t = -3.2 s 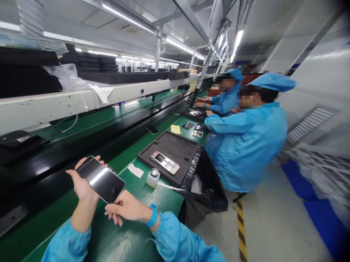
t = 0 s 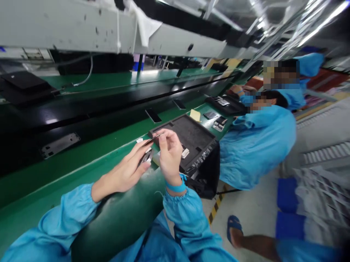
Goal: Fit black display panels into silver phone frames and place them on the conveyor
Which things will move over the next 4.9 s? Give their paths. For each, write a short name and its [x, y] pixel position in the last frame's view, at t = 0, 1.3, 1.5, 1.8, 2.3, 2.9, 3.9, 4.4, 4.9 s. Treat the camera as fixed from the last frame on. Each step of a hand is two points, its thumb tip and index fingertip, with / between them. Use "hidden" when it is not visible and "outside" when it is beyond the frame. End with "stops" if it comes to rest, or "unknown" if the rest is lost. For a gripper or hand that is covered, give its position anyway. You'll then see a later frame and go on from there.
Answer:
silver phone frame: [145, 156] [81, 148] hidden [104, 184] [71, 173] hidden hidden [113, 164] [127, 178]
black display panel: [155, 138] [118, 128] [131, 141] [145, 152] [151, 163] [138, 168] [137, 161] [124, 156] [130, 176]
left hand: [150, 169]/[156, 145] [95, 121]/[125, 122] [100, 130]/[135, 133] [108, 137]/[143, 139] [90, 132]/[116, 123] [85, 133]/[106, 122] [116, 148]/[120, 133] [122, 145]/[121, 134] [123, 140]/[144, 149]
right hand: [161, 135]/[158, 140] [130, 167]/[133, 169] unknown

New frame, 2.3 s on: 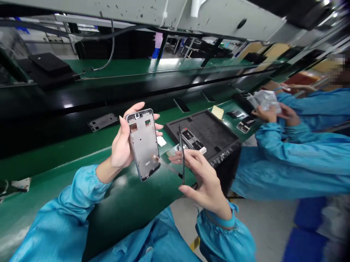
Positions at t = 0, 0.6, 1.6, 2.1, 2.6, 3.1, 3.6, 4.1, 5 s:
silver phone frame: [144, 144] [138, 140] [161, 149] [150, 147] [160, 163] [158, 150] [141, 142] [135, 133] [184, 105]
black display panel: [182, 153] [166, 157] [163, 149] [154, 142] [160, 164] [158, 150] [141, 142] [135, 133] [184, 105]
left hand: [123, 113]/[145, 108] [120, 113]/[136, 104] [148, 133]/[148, 118] [153, 131]/[148, 119] [152, 126]/[169, 138] [134, 114]/[149, 120] [129, 109]/[130, 107] [119, 105]/[119, 107] [187, 94]/[184, 94]
right hand: [177, 189]/[181, 153] [167, 183]/[166, 152] [161, 181]/[160, 146] [145, 167]/[147, 139] [178, 135]/[158, 151] [168, 149]/[151, 157] [156, 164]/[159, 180] [139, 167]/[133, 179] [194, 144]/[196, 140]

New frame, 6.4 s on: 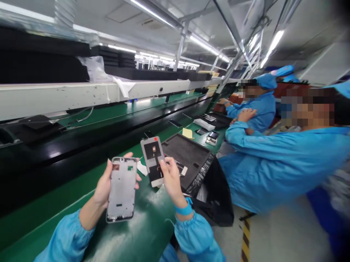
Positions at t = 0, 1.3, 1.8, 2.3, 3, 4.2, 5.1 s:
silver phone frame: [122, 188] [113, 177] [117, 193] [115, 184] [109, 173] [114, 170] [127, 200]
black display panel: [154, 161] [116, 152] [128, 165] [154, 180] [129, 184] [112, 167] [130, 199]
left hand: [111, 156]/[132, 153] [89, 151]/[118, 146] [97, 160]/[128, 156] [88, 158]/[112, 150] [86, 159]/[99, 148] [105, 164]/[110, 149] [128, 178]/[135, 178]
right hand: [160, 160]/[161, 164] [128, 193]/[129, 194] [147, 167]/[128, 174] [154, 211]/[146, 181] [135, 210]/[129, 181] [110, 202]/[114, 172] [130, 176]/[132, 187]

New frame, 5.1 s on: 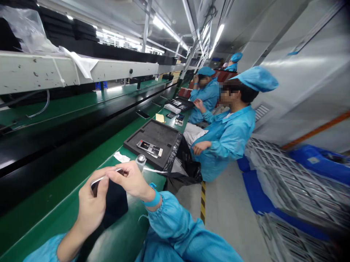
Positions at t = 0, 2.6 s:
silver phone frame: [111, 198] [117, 133]
black display panel: [112, 199] [117, 133]
black display panel: [150, 148] [159, 142]
left hand: [107, 176]/[115, 174] [114, 132]/[109, 129]
right hand: [108, 174]/[114, 183] [156, 148]/[162, 139]

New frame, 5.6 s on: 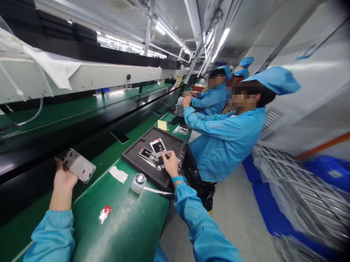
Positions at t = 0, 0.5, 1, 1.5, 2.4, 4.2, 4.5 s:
silver phone frame: [79, 165] [84, 155] [115, 222] [140, 215] [115, 212] outside [18, 214]
black display panel: [160, 150] [162, 149] [126, 167] [131, 183] [122, 170] [141, 208] [114, 201]
left hand: [57, 159]/[73, 152] [55, 155]/[80, 144] [112, 240]/[131, 204] [148, 238]/[136, 179] [124, 229]/[122, 174] outside/[83, 194] outside/[60, 165]
right hand: [161, 151]/[165, 155] [162, 148]/[166, 153] [139, 176]/[139, 180] [164, 175]/[134, 166] [149, 184]/[155, 188] [133, 261]/[124, 202] [115, 243]/[106, 198]

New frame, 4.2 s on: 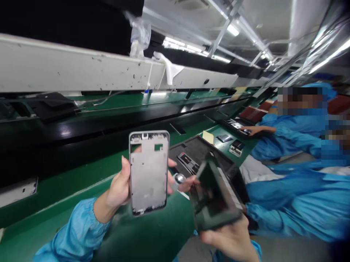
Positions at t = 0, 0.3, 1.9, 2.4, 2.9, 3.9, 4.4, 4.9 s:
silver phone frame: [149, 172] [140, 153] [136, 190] [134, 172] [145, 164] [150, 170] [157, 164] [164, 201]
black display panel: [214, 193] [180, 178] hidden [206, 181] [161, 168] [154, 166] [158, 164] [164, 201]
left hand: [124, 150]/[171, 160] [126, 140]/[148, 134] [113, 204]/[135, 134] [117, 174]/[129, 127] [142, 176]/[138, 130] [160, 177]/[154, 142] [159, 149]/[149, 133] unknown
right hand: [198, 229]/[194, 182] [176, 209]/[174, 173] unknown

